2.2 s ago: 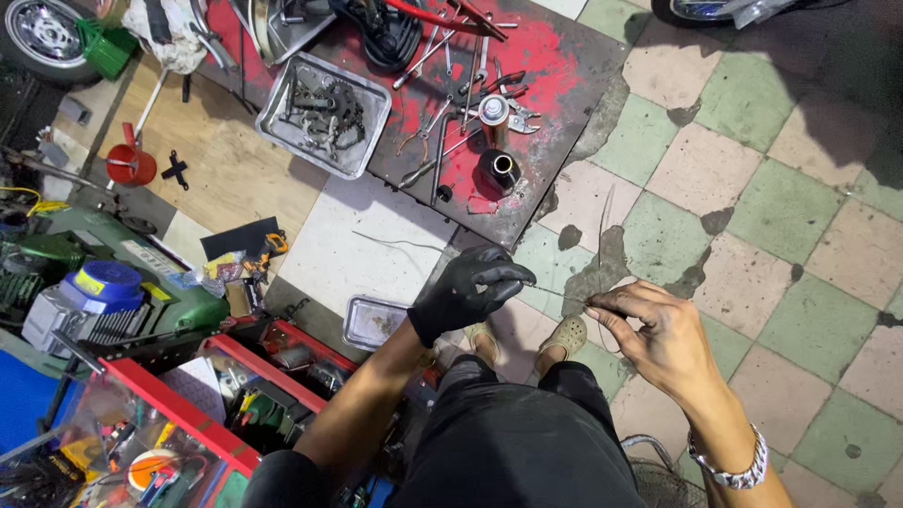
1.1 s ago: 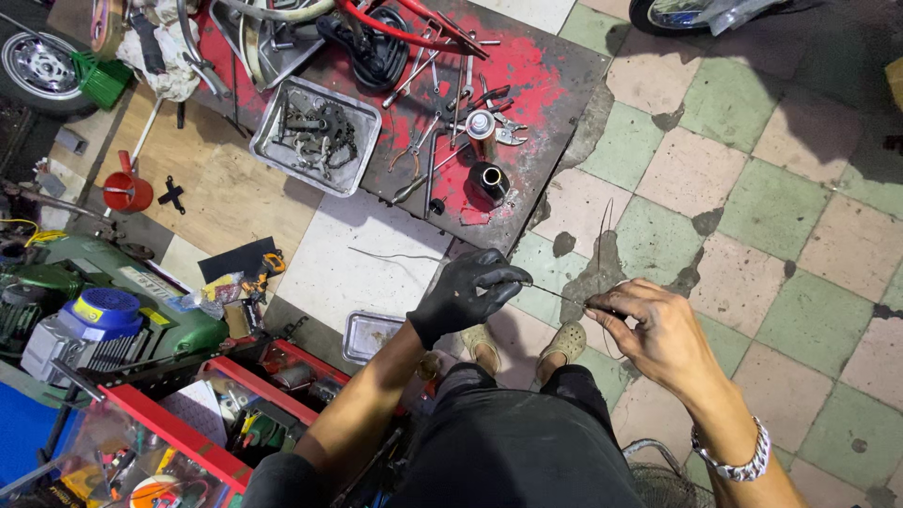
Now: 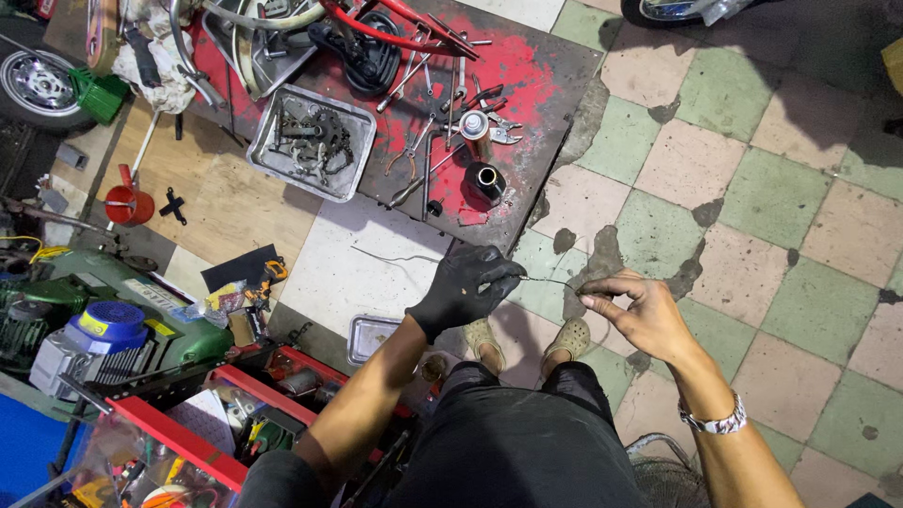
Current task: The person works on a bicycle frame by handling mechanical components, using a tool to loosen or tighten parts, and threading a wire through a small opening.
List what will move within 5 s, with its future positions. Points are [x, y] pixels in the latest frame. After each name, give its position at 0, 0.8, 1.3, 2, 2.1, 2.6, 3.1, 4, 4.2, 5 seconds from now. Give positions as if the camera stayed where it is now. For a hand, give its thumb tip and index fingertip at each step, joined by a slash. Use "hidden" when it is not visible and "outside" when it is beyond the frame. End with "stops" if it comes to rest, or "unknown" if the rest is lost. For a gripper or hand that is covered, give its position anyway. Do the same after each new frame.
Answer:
right hand: [585, 302]/[584, 290] [576, 304]/[572, 291] [570, 313]/[569, 297] [543, 293]/[544, 288] [559, 293]/[556, 288] [549, 296]/[549, 290] [544, 293]/[545, 288] [555, 296]/[557, 290] [559, 296]/[560, 290] [559, 288]/[561, 283]

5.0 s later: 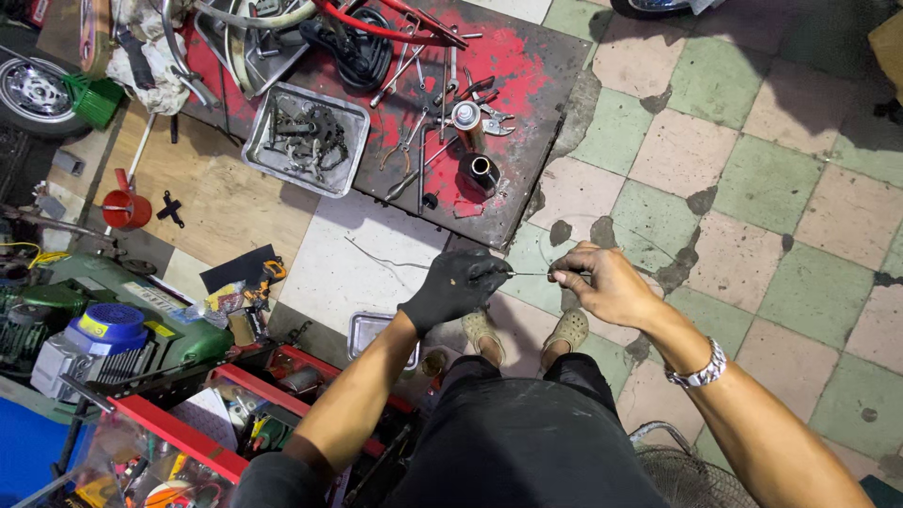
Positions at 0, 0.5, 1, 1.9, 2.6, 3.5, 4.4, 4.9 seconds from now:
left hand: [505, 279]/[505, 270] [504, 278]/[502, 269] [514, 279]/[515, 271] [500, 286]/[499, 278] [507, 283]/[508, 275] [511, 284]/[513, 275] [520, 288]/[525, 279] [510, 282]/[511, 273]

